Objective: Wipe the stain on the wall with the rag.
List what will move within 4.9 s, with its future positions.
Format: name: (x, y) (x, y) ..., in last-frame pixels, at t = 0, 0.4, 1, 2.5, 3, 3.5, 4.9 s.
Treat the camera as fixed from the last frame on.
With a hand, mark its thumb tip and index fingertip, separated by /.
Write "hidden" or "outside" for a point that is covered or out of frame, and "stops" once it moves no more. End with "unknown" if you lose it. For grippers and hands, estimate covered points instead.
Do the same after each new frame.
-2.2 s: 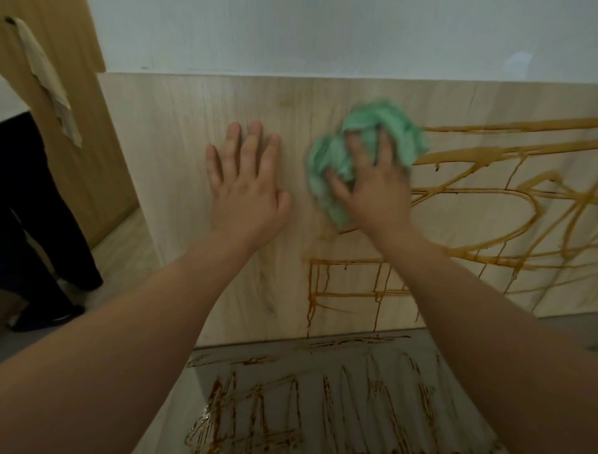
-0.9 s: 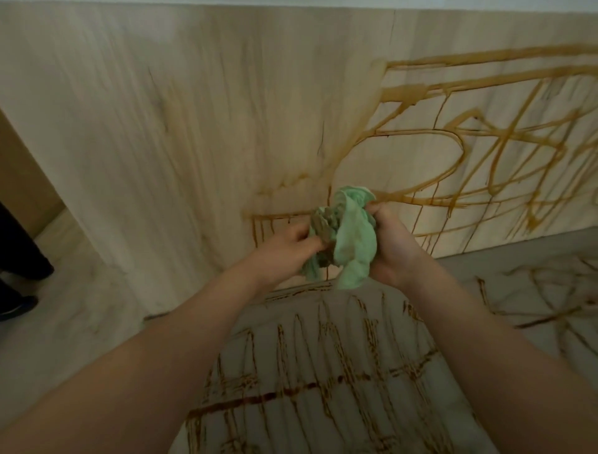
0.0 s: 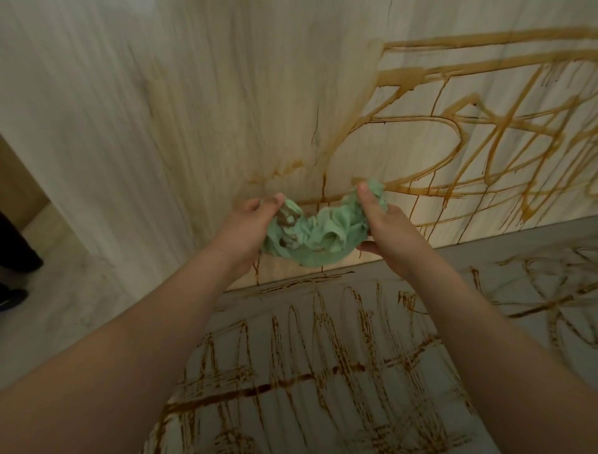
green rag: (322, 232) (327, 243) (307, 265) (257, 276) (266, 279) (274, 281) (353, 258)
left hand: (282, 193)/(288, 205) (305, 234)/(311, 220) (281, 219)/(280, 228) (202, 230)/(224, 190) (208, 227)/(224, 192) (201, 231)/(226, 193) (251, 206)/(280, 174)
right hand: (358, 183)/(342, 208) (336, 201)/(323, 215) (320, 221)/(276, 232) (261, 261)/(264, 264) unknown

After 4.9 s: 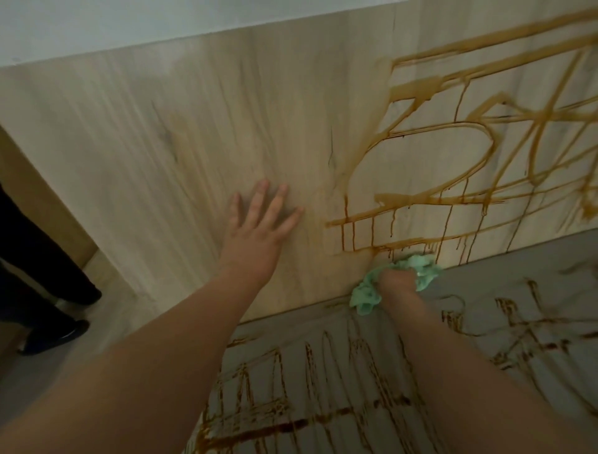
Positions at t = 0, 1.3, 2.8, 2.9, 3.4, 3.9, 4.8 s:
green rag: (388, 277) (365, 145) (420, 144) (447, 102) (403, 169) (373, 262) (424, 239)
left hand: (275, 235)/(301, 201) (295, 172)/(309, 130) (342, 155)/(360, 85) (343, 155)/(361, 84) (338, 153)/(359, 92) (340, 203)/(369, 158) (339, 203)/(369, 162)
right hand: (383, 275)/(399, 274) (362, 123)/(379, 120) (443, 101)/(464, 99) (454, 69)/(474, 62) (392, 147)/(410, 145) (387, 233)/(399, 241) (411, 242)/(434, 240)

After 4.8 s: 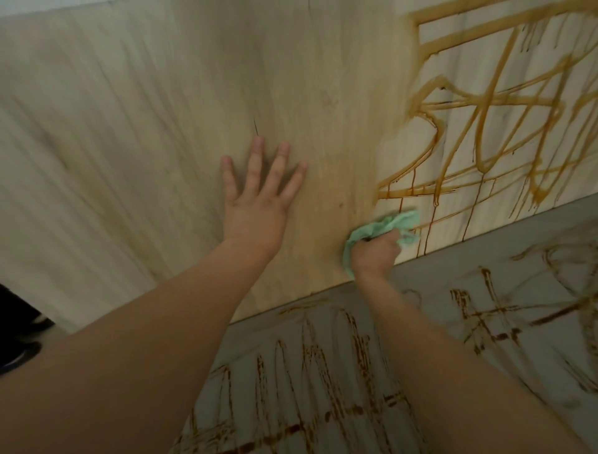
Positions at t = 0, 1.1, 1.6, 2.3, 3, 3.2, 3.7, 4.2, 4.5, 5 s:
green rag: (376, 234) (361, 274) (412, 255) (399, 201) (412, 221) (424, 183) (441, 74) (427, 83) (437, 241) (382, 258)
left hand: (275, 204)/(302, 157) (303, 215)/(331, 160) (306, 214)/(333, 160) (308, 173)/(327, 135) (352, 94)/outside (351, 99)/outside (350, 103)/outside (340, 83)/outside (345, 197)/(339, 192) (391, 243)/(358, 227)
right hand: (363, 239)/(386, 234) (366, 259)/(369, 265) (414, 240)/(417, 242) (390, 190)/(397, 206) (412, 207)/(413, 212) (408, 174)/(400, 183) (409, 74)/(450, 54) (417, 98)/(427, 86) (413, 207)/(414, 205) (392, 224)/(358, 234)

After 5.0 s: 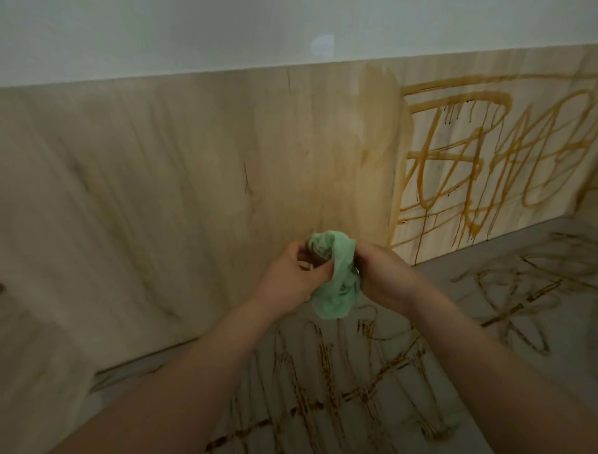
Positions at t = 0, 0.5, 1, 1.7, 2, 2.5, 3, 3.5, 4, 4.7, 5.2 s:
green rag: (336, 273) (314, 274) (306, 286) (310, 283) (282, 291) (247, 235) (244, 114) (424, 86) (431, 83) (405, 134) (394, 236)
left hand: (341, 261)/(319, 248) (289, 253)/(295, 256) (250, 234)/(264, 231) (278, 259)/(286, 257) (224, 248)/(261, 253) (237, 221)/(240, 214) (243, 84)/(237, 95) (419, 64)/(417, 74) (415, 40)/(404, 57) (439, 62)/(459, 37) (436, 63)/(460, 37)
right hand: (344, 247)/(320, 254) (344, 229)/(326, 238) (317, 262)/(313, 263) (307, 238)/(296, 247) (292, 253)/(273, 265) (251, 185)/(236, 217) (254, 79)/(223, 126) (425, 72)/(405, 95) (426, 80)/(433, 80) (404, 133)/(416, 131) (391, 231)/(396, 244)

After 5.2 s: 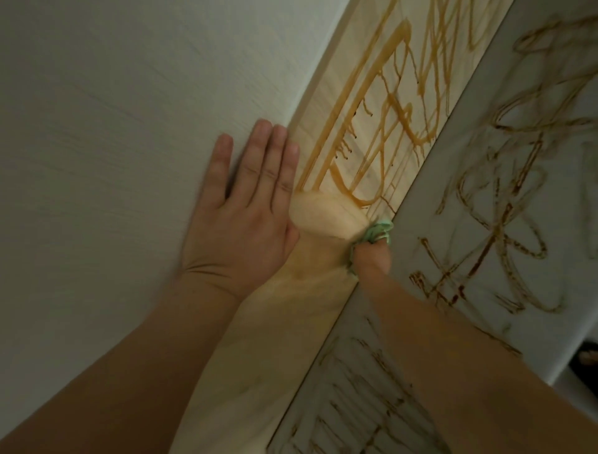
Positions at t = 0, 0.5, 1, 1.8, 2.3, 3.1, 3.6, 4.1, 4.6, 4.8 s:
green rag: (370, 242) (386, 240) (393, 223) (352, 189) (350, 144) (362, 104) (369, 153) (404, 176) (393, 132) (411, 122)
left hand: (298, 203)/(294, 130) (294, 206)/(290, 137) (292, 198)/(287, 132) (301, 209)/(293, 139) (293, 204)/(284, 134) (293, 206)/(282, 132) (386, 57)/(391, 15) (386, 50)/(386, 23) (392, 25)/outside (393, 28)/outside
right hand: (367, 248)/(376, 241) (387, 236)/(389, 240) (393, 218)/(401, 219) (353, 185)/(359, 169) (349, 147)/(357, 141) (358, 121)/(361, 98) (369, 167)/(363, 139) (400, 176)/(397, 177) (400, 124)/(395, 116) (412, 102)/(413, 119)

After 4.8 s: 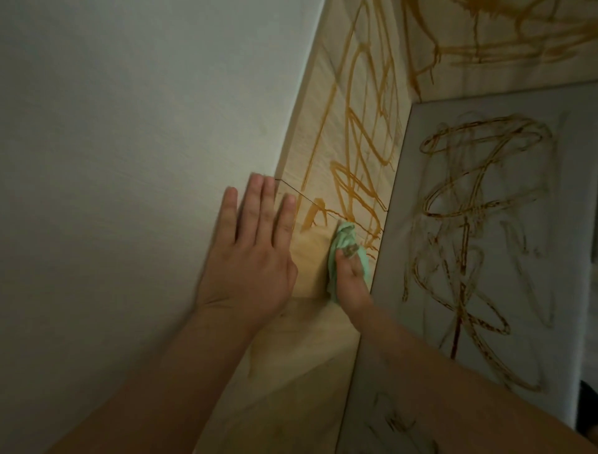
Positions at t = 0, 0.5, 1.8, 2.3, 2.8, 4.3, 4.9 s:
green rag: (346, 255) (353, 279) (327, 232) (312, 232) (313, 247) (339, 193) (372, 214)
left hand: (296, 245)/(285, 181) (304, 240)/(294, 181) (298, 236)/(290, 185) (278, 244)/(262, 189) (282, 249)/(265, 190) (293, 179)/(274, 152) (325, 154)/(313, 118)
right hand: (340, 246)/(349, 245) (357, 265)/(355, 274) (309, 245)/(311, 213) (293, 252)/(279, 223) (297, 274)/(286, 241) (323, 190)/(332, 184) (369, 206)/(365, 216)

